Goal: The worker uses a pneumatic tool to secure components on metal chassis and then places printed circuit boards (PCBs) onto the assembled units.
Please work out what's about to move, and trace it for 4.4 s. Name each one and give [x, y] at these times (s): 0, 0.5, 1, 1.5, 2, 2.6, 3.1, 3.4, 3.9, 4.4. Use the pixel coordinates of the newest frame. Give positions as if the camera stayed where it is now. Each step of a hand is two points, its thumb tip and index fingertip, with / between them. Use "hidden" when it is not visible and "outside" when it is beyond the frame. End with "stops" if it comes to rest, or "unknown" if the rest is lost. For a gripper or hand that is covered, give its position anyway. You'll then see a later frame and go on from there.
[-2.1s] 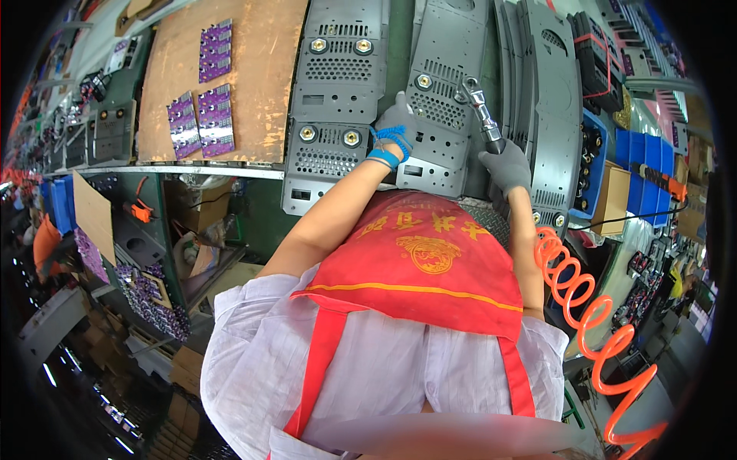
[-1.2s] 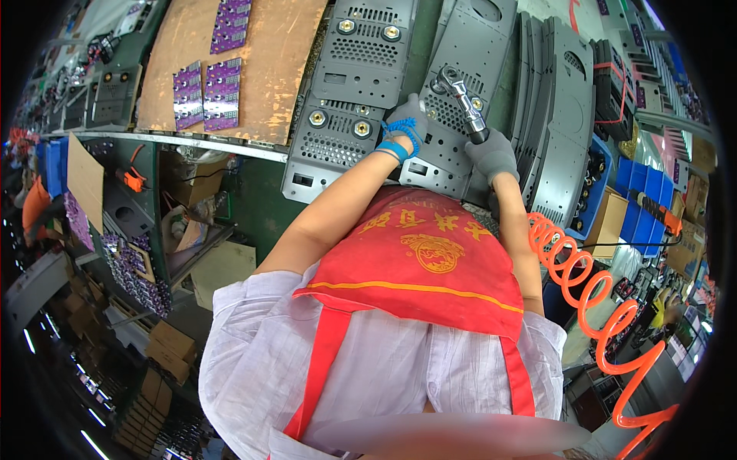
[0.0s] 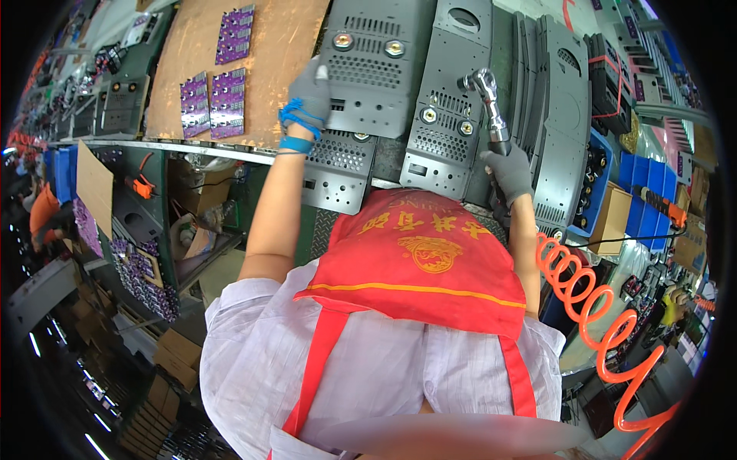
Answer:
pneumatic ratchet wrench: [493, 110] [487, 144] [481, 155] [480, 165] [482, 164] [482, 164] [454, 147] stops
left hand: [327, 68]/[322, 56] [401, 93]/[397, 75] [412, 141]/[403, 132] [415, 141]/[404, 135] [419, 139]/[408, 145] stops
right hand: [484, 153]/[491, 155] [481, 180]/[491, 178] [475, 191]/[484, 189] [474, 200]/[481, 196] [472, 199]/[480, 197] [473, 200]/[481, 197] [462, 185]/[470, 178] [462, 181]/[469, 173] stops

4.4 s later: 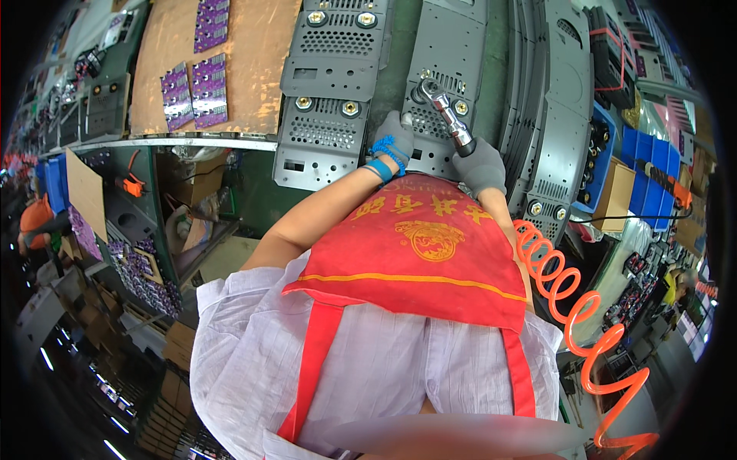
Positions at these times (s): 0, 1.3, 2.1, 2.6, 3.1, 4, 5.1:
pneumatic ratchet wrench: [449, 116] [493, 109] [478, 117] [479, 118] [451, 96] [449, 98] [505, 102]
gray perforated metal chassis plate: [444, 78] [318, 32] [321, 26] [321, 26] [321, 26] [321, 26] hidden
gray perforated metal chassis plate: hidden [447, 65] [444, 70] [445, 69] [449, 64] [449, 64] [323, 30]
left hand: [409, 113]/[400, 118] [282, 62]/[268, 68] [411, 93]/[401, 99] [412, 95]/[402, 103] [412, 92]/[403, 100] [412, 93]/[404, 101] [277, 67]/[268, 51]
right hand: [459, 153]/[469, 147] [478, 146]/[485, 149] [472, 153]/[481, 152] [472, 153]/[481, 152] [460, 135]/[468, 129] [455, 137]/[466, 131] [489, 147]/[494, 146]

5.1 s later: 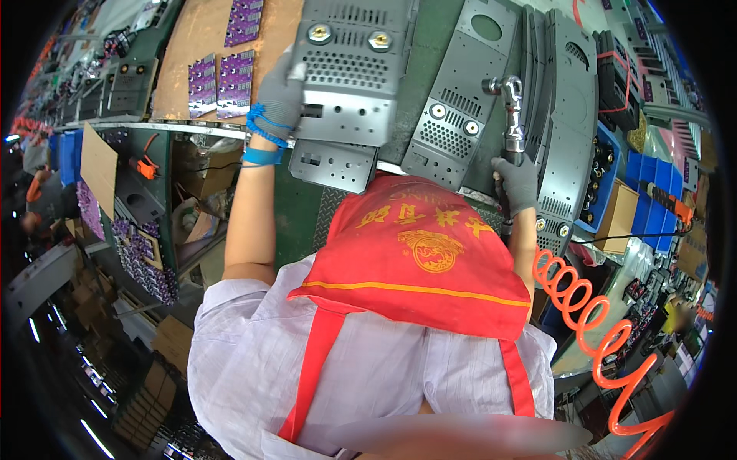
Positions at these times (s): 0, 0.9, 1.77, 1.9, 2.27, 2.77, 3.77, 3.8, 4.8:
pneumatic ratchet wrench: [514, 117] [479, 156] [479, 156] [480, 158] [481, 154] [454, 139] [453, 141] [453, 142] [576, 247]
gray perforated metal chassis plate: [463, 97] [463, 100] [452, 105] [455, 107] [458, 105] [458, 102] [459, 105] [459, 105] [474, 152]
left hand: [305, 64]/[298, 49] [447, 134]/[443, 116] [410, 171]/[409, 165] [408, 172]/[407, 165] [414, 165]/[408, 159] [417, 166]/[416, 160] [412, 164]/[407, 158] [412, 164]/[407, 157] [522, 233]/[514, 226]
right hand: [497, 160]/[502, 160] [469, 189]/[480, 188] [471, 189]/[482, 188] [472, 191]/[483, 190] [473, 189]/[484, 187] [458, 174]/[469, 166] [459, 173]/[471, 169] [460, 174]/[471, 169] [560, 279]/[566, 274]

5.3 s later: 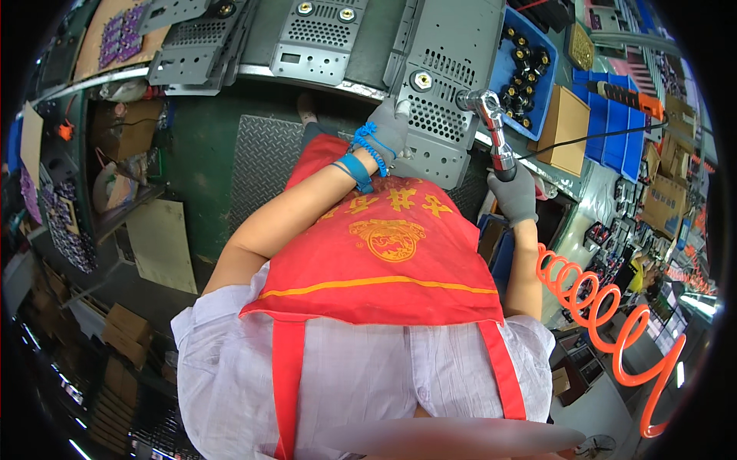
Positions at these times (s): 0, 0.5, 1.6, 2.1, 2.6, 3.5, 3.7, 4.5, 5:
pneumatic ratchet wrench: [496, 133] [498, 133] [467, 108] [468, 107] [468, 110] [443, 105] [393, 115] hidden hidden
left hand: [407, 102]/[405, 111] [404, 104]/[402, 112] [412, 107]/[404, 114] [412, 104]/[406, 113] [409, 109]/[406, 114] [422, 114]/[415, 86] [367, 139]/[360, 115] unknown
right hand: [491, 175]/[500, 165] [494, 174]/[503, 165] [474, 154]/[481, 139] [475, 153]/[482, 136] [475, 152]/[483, 139] [454, 127]/[452, 101] [420, 121]/[405, 94] [444, 42]/[449, 30] [415, 83]/[424, 76]

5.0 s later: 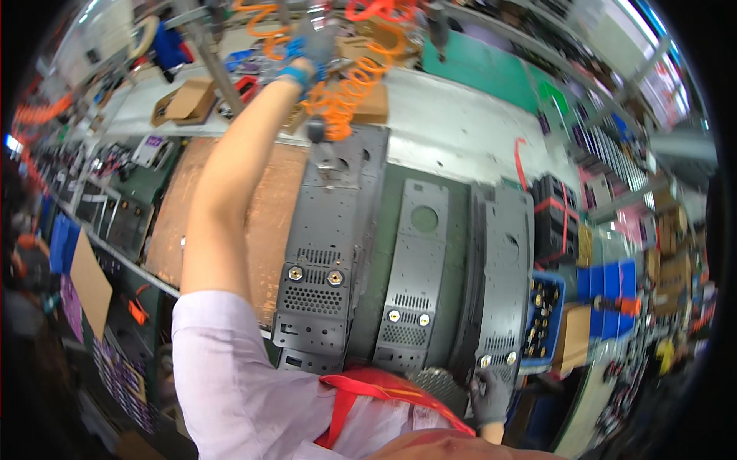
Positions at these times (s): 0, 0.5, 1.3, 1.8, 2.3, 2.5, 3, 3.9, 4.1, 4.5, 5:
gray perforated metal chassis plate: [413, 287] [413, 287] [413, 287] [413, 287] [413, 287] [413, 287] [407, 286] [430, 314] [421, 325] [429, 320] [429, 320]
red plastic stool: hidden [459, 445] [422, 435] [400, 431] hidden hidden hidden hidden hidden hidden hidden
left hand: [333, 23]/[326, 27] [308, 66]/[304, 57] [417, 285]/[413, 271] [417, 327]/[417, 319] [397, 361]/[395, 351] [393, 375]/[397, 365] [378, 330]/[368, 315] [398, 346]/[393, 331] [398, 363]/[389, 344] [260, 327]/[267, 302] [282, 264]/[277, 264]
right hand: [474, 382]/[479, 375] [502, 405]/[514, 398] [415, 416]/[414, 416] [385, 414]/[385, 415] [400, 371]/[400, 374] [403, 423]/[401, 424] [489, 377]/[486, 372] [523, 376]/[524, 364] [526, 397]/[534, 390] [398, 344]/[395, 325] [336, 280]/[344, 275]

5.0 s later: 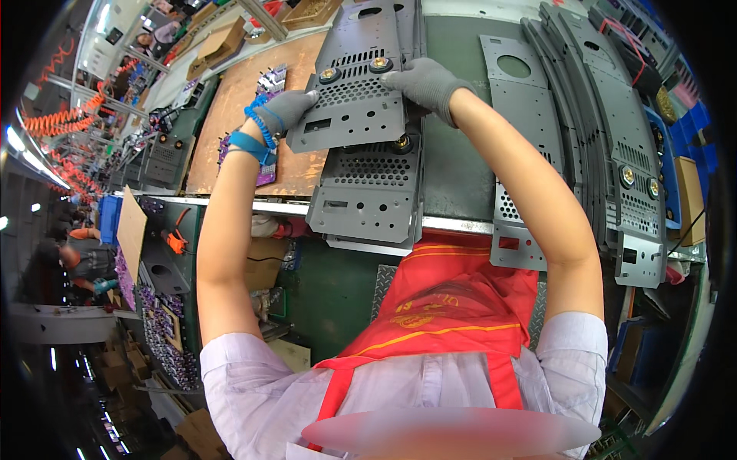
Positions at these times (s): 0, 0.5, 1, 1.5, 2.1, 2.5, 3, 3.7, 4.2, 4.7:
gray perforated metal chassis plate: hidden hidden [386, 64] [386, 64] [386, 64] [386, 64] [374, 62] [518, 103] [644, 162] [648, 175]
gray perforated metal chassis plate: [359, 67] [384, 47] [516, 148] [533, 159] [527, 210] [517, 211] [517, 211] hidden hidden hidden
gray perforated metal chassis plate: [357, 60] [375, 38] [514, 134] [531, 151] [526, 131] [522, 107] [522, 107] hidden hidden hidden
left hand: [318, 89]/[317, 104] [323, 74]/[328, 83] [464, 201]/[451, 162] [491, 180]/[485, 166] [495, 189]/[484, 169] [496, 260]/[484, 231] [344, 78]/[337, 93] [453, 128]/[456, 112] [623, 190]/[603, 154] [617, 201]/[607, 162]
right hand: [383, 77]/[396, 83] [421, 68]/[412, 70] [554, 223]/[564, 172] [562, 246]/[563, 225] [565, 163]/[565, 163] [570, 166]/[576, 157] [396, 67]/[408, 76] [578, 124]/[565, 95] [670, 200]/[660, 178] [679, 233]/[674, 222]

